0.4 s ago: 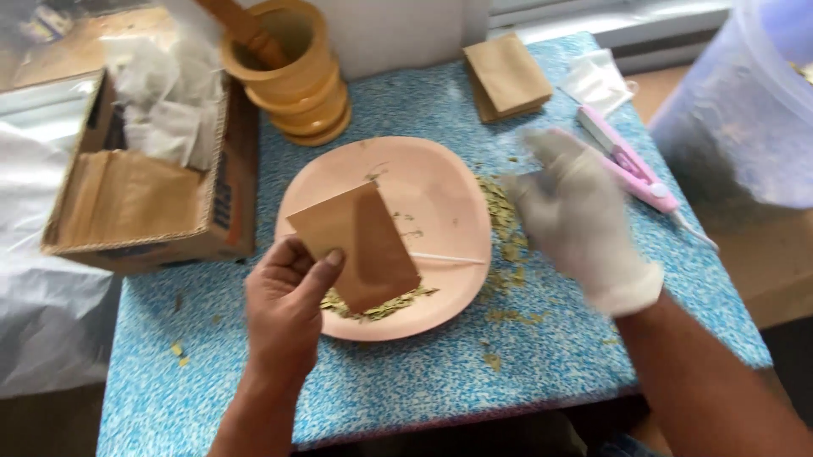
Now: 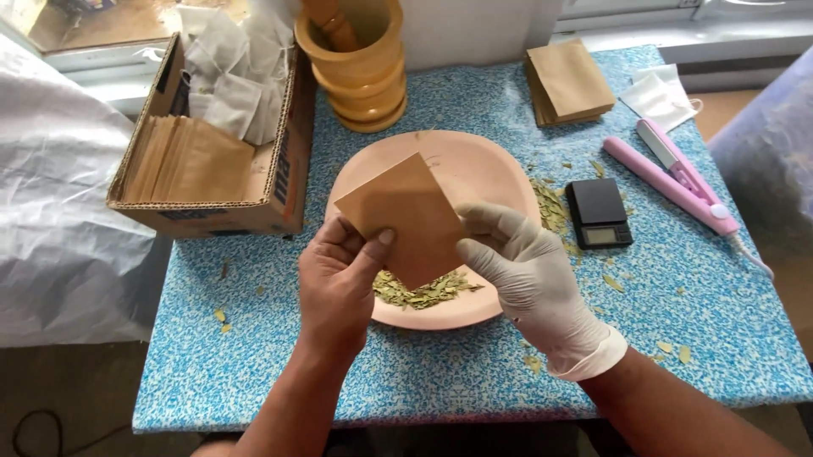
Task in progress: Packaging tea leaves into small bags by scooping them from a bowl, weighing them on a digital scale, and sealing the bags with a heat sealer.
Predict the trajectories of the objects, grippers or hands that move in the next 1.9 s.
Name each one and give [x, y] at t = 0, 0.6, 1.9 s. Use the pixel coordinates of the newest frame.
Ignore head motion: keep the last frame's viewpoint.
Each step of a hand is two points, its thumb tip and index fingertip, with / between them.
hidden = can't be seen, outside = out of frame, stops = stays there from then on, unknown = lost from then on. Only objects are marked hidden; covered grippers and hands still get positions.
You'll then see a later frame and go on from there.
brown paper pouch: [404, 220] [417, 223] [128, 120]
left hand: [389, 234]/[383, 211] [382, 202]/[382, 189] [107, 146]/[86, 143]
right hand: [462, 249]/[457, 211] [455, 231]/[455, 211] [471, 220]/[480, 164]

